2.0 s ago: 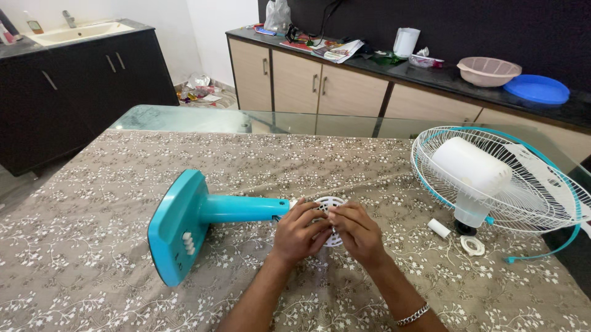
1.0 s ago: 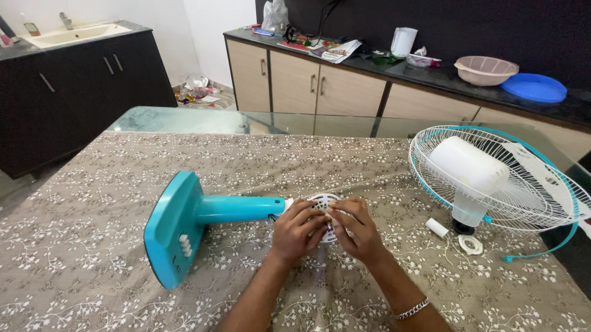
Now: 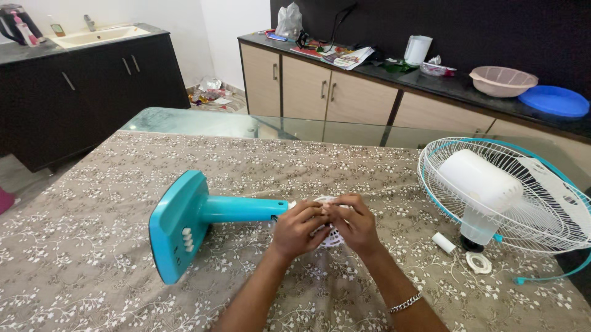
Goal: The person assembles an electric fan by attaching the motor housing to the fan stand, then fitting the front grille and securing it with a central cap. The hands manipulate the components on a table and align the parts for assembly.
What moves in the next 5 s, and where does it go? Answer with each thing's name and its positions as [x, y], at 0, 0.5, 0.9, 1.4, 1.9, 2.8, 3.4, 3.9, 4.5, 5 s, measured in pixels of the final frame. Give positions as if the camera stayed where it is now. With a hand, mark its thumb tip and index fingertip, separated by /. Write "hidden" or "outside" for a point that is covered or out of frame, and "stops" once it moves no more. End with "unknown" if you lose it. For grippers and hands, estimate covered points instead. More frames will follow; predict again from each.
green-handled screwdriver: hidden hidden hidden hidden hidden [364, 205] [358, 223] [357, 223] [350, 224] [349, 224]
right hand: [328, 214]/[327, 206] [334, 217]/[332, 206] [330, 222]/[327, 216] [336, 221]/[333, 214] [333, 221]/[332, 214] [360, 209]/[366, 197] [355, 227]/[355, 216] [352, 227]/[355, 215] [353, 233]/[355, 222] [349, 233]/[352, 224]

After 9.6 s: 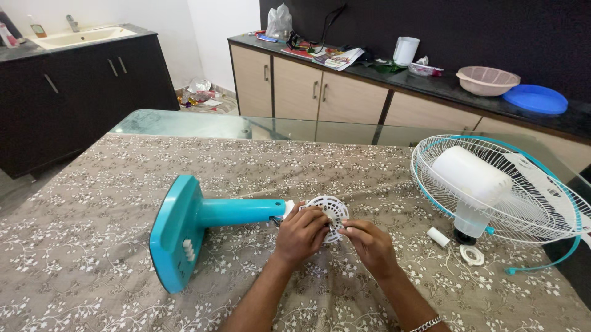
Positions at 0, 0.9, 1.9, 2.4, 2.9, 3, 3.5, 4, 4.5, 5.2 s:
green-handled screwdriver: [344, 227] [350, 228] [348, 236] [346, 237] [344, 238] [344, 238] [336, 237] [337, 238] [342, 240] [335, 234]
right hand: [344, 235]/[350, 227] [348, 229]/[355, 222] [348, 242]/[355, 230] [346, 243]/[351, 231] [346, 245]/[349, 230] [346, 244]/[351, 227] [340, 248]/[339, 239] [337, 248]/[337, 241] [336, 250]/[334, 243] [337, 246]/[336, 237]

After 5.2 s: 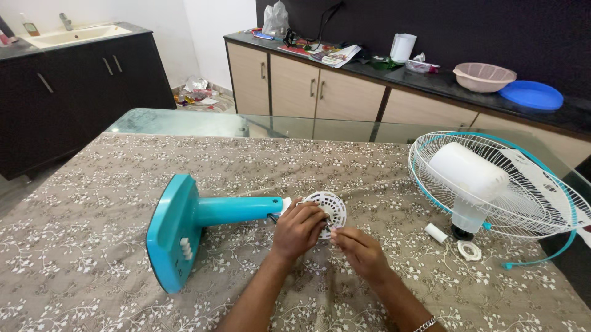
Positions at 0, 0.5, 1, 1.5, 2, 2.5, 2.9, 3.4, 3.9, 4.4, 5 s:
green-handled screwdriver: [332, 231] [341, 233] [343, 238] [332, 234] [332, 233] [333, 233] [329, 232] hidden hidden hidden hidden
right hand: [334, 243]/[334, 234] [335, 244]/[334, 232] [334, 245]/[332, 236] [331, 243]/[333, 232] [332, 244]/[332, 230] [330, 243]/[325, 234] [335, 243]/[332, 234] [329, 254]/[327, 245] [329, 245]/[328, 238] [334, 247]/[332, 240] [333, 249]/[331, 242]

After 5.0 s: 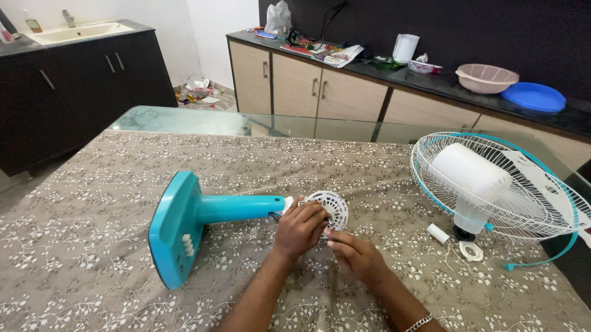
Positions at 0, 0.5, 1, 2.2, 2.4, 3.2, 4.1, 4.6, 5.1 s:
green-handled screwdriver: hidden [339, 239] [336, 237] [334, 235] [334, 235] [333, 232] [330, 231] [378, 217] [391, 223]
left hand: [327, 220]/[325, 214] [328, 220]/[326, 213] [327, 222]/[326, 213] [326, 220]/[326, 213] [327, 220]/[326, 214] [326, 220]/[324, 213] [326, 222]/[325, 213] [327, 226]/[325, 219] [324, 233]/[325, 224]
right hand: [334, 248]/[333, 241] [331, 244]/[335, 238] [334, 243]/[334, 238] [334, 247]/[334, 238] [335, 244]/[335, 238] [328, 241]/[338, 235] [327, 239]/[338, 239] [370, 217]/[375, 202] [386, 221]/[392, 213]

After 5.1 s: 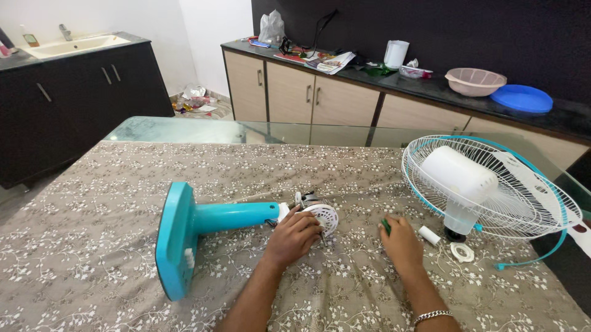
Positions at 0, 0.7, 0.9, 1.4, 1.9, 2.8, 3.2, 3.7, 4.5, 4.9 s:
teal fan stand with motor: [221, 217] [222, 217] [222, 218] [224, 218] [224, 218] [221, 217] [219, 216] [220, 220] [214, 209] [216, 204]
green-handled screwdriver: [386, 227] [389, 230] [392, 241] [392, 241] [392, 241] [392, 241] [392, 241] [392, 241] [392, 241] hidden
white cylindrical motor cover: [460, 173] [460, 173] [460, 173] [458, 173] [453, 167] [386, 192] [389, 193] [388, 194] [374, 198] [359, 212]
left hand: [319, 239]/[320, 229] [311, 231]/[302, 219] [307, 228]/[301, 215] [308, 225]/[300, 214] [306, 223]/[300, 213] [301, 221]/[294, 213] [261, 223]/[269, 231] [271, 208]/[280, 208] [264, 206]/[275, 202] [264, 206]/[285, 206]
right hand: [380, 225]/[386, 218] [376, 226]/[389, 219] [389, 217]/[400, 213] [446, 177]/[487, 152] [449, 188]/[473, 155] [386, 219]/[395, 178] [392, 190]/[424, 183] [379, 214]/[417, 186] [392, 199]/[400, 189] [389, 196]/[372, 208]

